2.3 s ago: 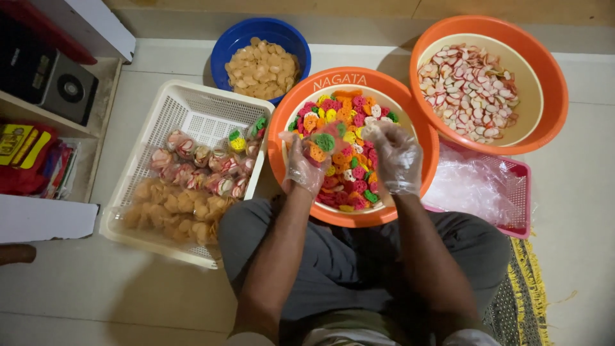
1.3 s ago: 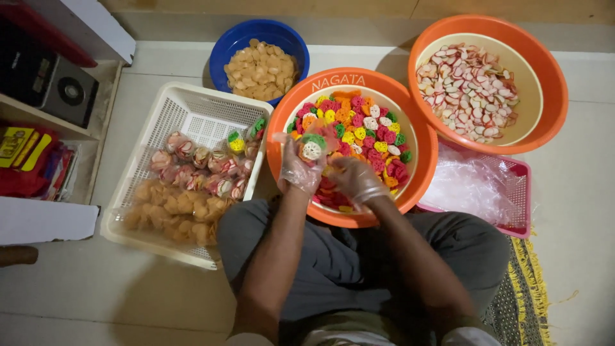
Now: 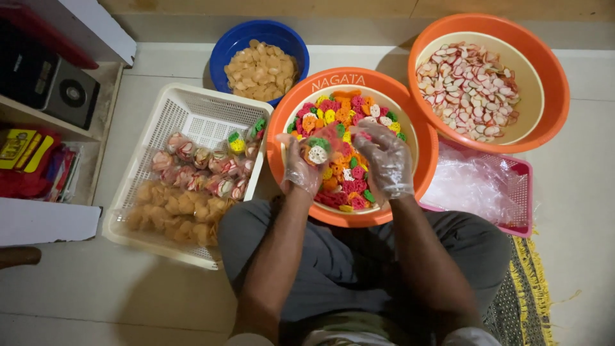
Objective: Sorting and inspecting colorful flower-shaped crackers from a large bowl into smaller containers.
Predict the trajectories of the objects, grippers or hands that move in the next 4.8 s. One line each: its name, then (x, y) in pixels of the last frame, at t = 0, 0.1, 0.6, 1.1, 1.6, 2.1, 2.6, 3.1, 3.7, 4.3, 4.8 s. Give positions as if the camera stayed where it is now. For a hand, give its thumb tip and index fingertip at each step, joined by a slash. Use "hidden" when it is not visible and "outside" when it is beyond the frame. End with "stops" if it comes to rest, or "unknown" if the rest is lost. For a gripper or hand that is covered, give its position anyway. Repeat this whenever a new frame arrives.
left hand: (291, 136)/(303, 140) (296, 137)/(309, 141) (308, 135)/(324, 139) (310, 133)/(324, 142) (296, 132)/(309, 140) (293, 134)/(307, 140) (293, 134)/(307, 141) (291, 136)/(308, 139) (300, 136)/(310, 142) (298, 140)/(311, 147) (295, 140)/(310, 146)
right hand: (352, 138)/(356, 130) (341, 143)/(346, 136) (337, 155)/(327, 140) (350, 143)/(342, 128) (340, 154)/(342, 149) (322, 186)/(326, 184) (325, 179)/(333, 176) (358, 146)/(354, 142) (329, 151)/(327, 151) (365, 137)/(354, 129) (318, 194)/(325, 193)

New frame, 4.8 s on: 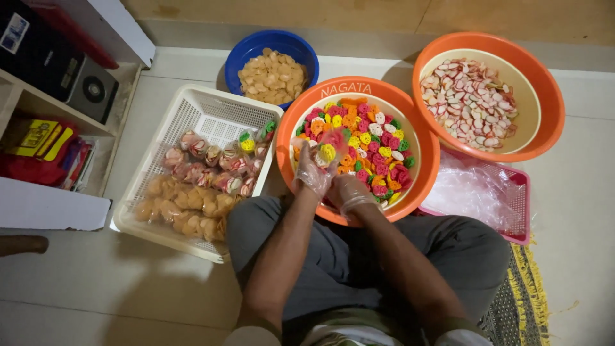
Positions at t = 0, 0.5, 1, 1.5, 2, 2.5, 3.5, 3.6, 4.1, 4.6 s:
clear plastic bag of colorful flower crackers: (328, 151) (327, 151) (327, 153) (329, 158) (331, 155) (338, 152) (358, 146) stops
left hand: (306, 140)/(319, 146) (306, 140)/(318, 147) (305, 139)/(318, 148) (310, 140)/(324, 147) (308, 136)/(326, 146) (316, 131)/(337, 135) (357, 167)/(360, 153) (357, 167)/(360, 153) (353, 162)/(354, 145) (359, 160)/(358, 145)
right hand: (325, 191)/(331, 191) (324, 184)/(327, 184) (364, 140)/(365, 142) (340, 158)/(340, 154) (354, 142)/(348, 131) (322, 166)/(336, 138) (354, 153)/(357, 139) (355, 154)/(359, 140) (357, 143)/(362, 119) (365, 136)/(364, 127)

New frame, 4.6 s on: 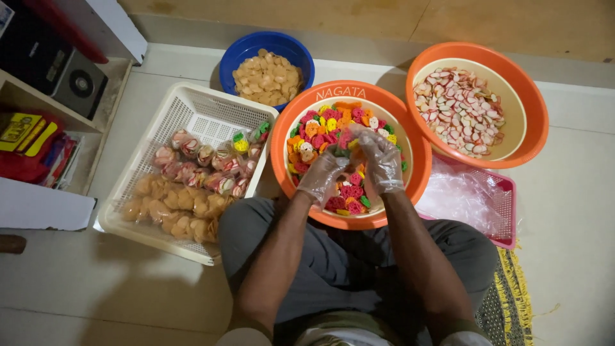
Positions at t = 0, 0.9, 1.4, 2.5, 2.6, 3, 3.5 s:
clear plastic bag of colorful flower crackers: (348, 150) (347, 156) (346, 159) (339, 157) (340, 159) (340, 159) (326, 154)
left hand: (353, 162)/(352, 148) (348, 152)/(345, 140) (349, 142)/(341, 143) (340, 145)/(336, 149) (338, 149)/(335, 150) (340, 160)/(338, 157) (329, 158)/(321, 152)
right hand: (359, 138)/(359, 130) (354, 140)/(352, 155) (342, 147)/(345, 142) (341, 147)/(344, 138) (345, 146)/(346, 141) (342, 146)/(342, 142) (322, 143)/(321, 139)

